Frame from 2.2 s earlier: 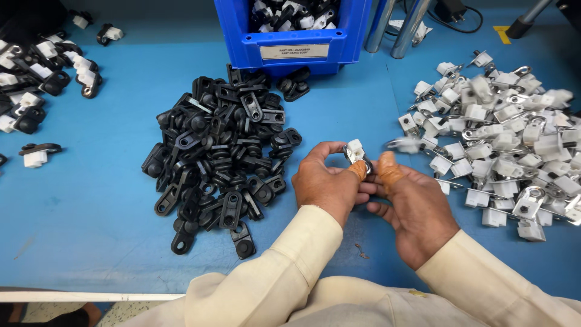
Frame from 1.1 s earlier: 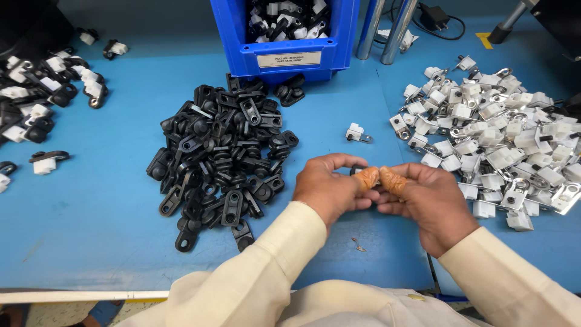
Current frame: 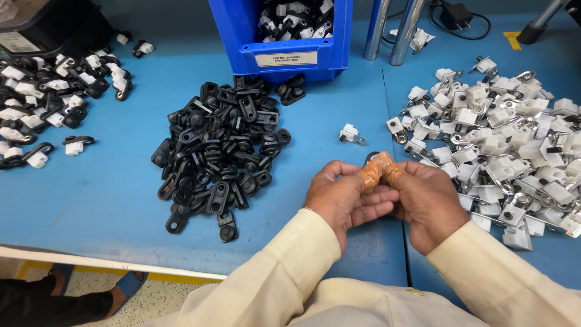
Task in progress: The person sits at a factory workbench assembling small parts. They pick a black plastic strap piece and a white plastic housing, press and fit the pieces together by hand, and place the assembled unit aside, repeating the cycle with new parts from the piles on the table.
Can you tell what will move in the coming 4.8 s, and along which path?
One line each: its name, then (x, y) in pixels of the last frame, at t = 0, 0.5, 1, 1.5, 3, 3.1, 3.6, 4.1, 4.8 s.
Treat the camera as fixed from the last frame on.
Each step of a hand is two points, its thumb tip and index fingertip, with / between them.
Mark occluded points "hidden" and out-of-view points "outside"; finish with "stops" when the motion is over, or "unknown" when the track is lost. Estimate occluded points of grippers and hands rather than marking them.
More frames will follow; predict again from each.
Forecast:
black plastic strap piece: hidden hidden hidden hidden hidden hidden (325, 130) (324, 136) (354, 202)
black plastic strap piece: hidden hidden hidden hidden hidden hidden (298, 142) (303, 156) (303, 156)
left hand: (365, 176)/(363, 171) (359, 174)/(364, 172) (358, 178)/(364, 173) (363, 184)/(361, 158) (323, 212)/(318, 222) (323, 213)/(317, 224) (295, 152)/(294, 146) (319, 134)/(319, 125) (354, 193)/(345, 186)
right hand: (390, 166)/(381, 172) (391, 169)/(382, 174) (385, 175)/(379, 181) (389, 165)/(383, 158) (344, 121)/(338, 105) (323, 139)/(315, 118) (332, 138)/(332, 126) (346, 141)/(342, 133) (358, 157)/(364, 131)

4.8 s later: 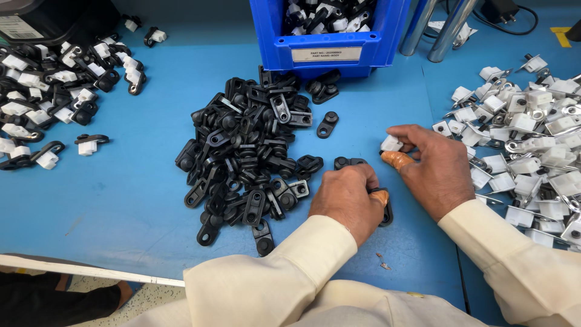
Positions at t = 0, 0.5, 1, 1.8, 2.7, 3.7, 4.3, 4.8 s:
white plastic housing with metal tab: (391, 144) (389, 152) (420, 162) (409, 179) (401, 175) (396, 170) (397, 170) (399, 173)
black plastic strap piece: (383, 206) (377, 209) (407, 188) (400, 194) (392, 181) (396, 190) (399, 193) (396, 187)
left hand: (384, 197)/(373, 189) (371, 205)/(361, 198) (392, 181)/(386, 185) (384, 183)/(383, 192) (395, 198)/(387, 193) (381, 183)/(381, 189) (387, 185)/(381, 188) (393, 193)/(382, 194)
right hand: (385, 158)/(393, 131) (386, 163)/(387, 139) (418, 174)/(422, 155) (414, 193)/(415, 170) (408, 189)/(406, 164) (401, 176)/(394, 157) (399, 177)/(393, 161) (406, 176)/(397, 166)

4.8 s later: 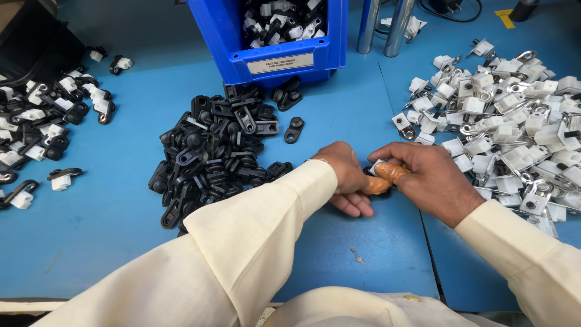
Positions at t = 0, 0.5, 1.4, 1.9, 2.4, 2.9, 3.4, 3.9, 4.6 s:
white plastic housing with metal tab: (377, 167) (380, 166) (377, 179) (371, 171) (374, 177) (365, 166) (366, 161) (365, 159) (371, 165)
black plastic strap piece: (375, 181) (377, 185) (377, 190) (369, 181) (375, 186) (367, 175) (366, 169) stops
left hand: (372, 187)/(363, 190) (366, 178)/(370, 180) (371, 183)/(372, 190) (367, 186)/(367, 187) (376, 193)/(372, 172) (367, 180)/(357, 162) (372, 175)/(359, 158) (368, 176)/(355, 155) (375, 182)/(365, 155)
right hand: (383, 169)/(373, 160) (382, 173)/(372, 160) (373, 166)/(383, 178) (391, 153)/(388, 171) (392, 178)/(387, 185) (391, 181)/(380, 177) (385, 171)/(378, 177) (389, 173)/(379, 176) (389, 179)/(383, 182)

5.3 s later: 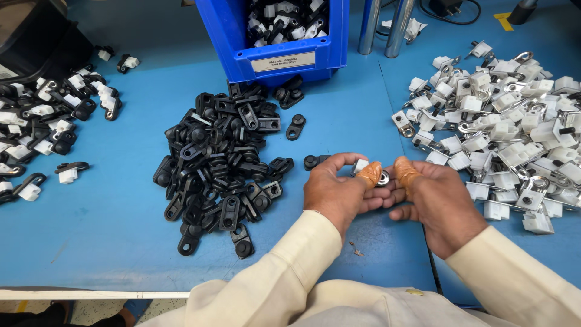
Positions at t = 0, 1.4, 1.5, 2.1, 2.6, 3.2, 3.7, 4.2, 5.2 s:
white plastic housing with metal tab: (366, 170) (377, 169) (378, 167) (374, 174) (369, 180) (367, 177) (376, 169) (359, 169) (361, 164)
black plastic strap piece: (374, 176) (378, 164) (381, 162) (380, 163) (367, 178) (365, 176) (371, 174) (358, 164) (359, 170)
left hand: (372, 173)/(367, 159) (367, 170)/(363, 174) (371, 178)/(366, 174) (366, 183)/(363, 174) (379, 184)/(364, 177) (376, 183)/(365, 175) (375, 198)/(353, 168) (355, 184)/(355, 163) (353, 188)/(349, 153)
right hand: (396, 170)/(386, 179) (397, 164)/(391, 177) (392, 167)/(389, 177) (389, 168)/(387, 174) (391, 169)/(386, 169) (388, 174)/(383, 170) (395, 165)/(386, 163) (384, 162)/(374, 156) (380, 155)/(370, 158)

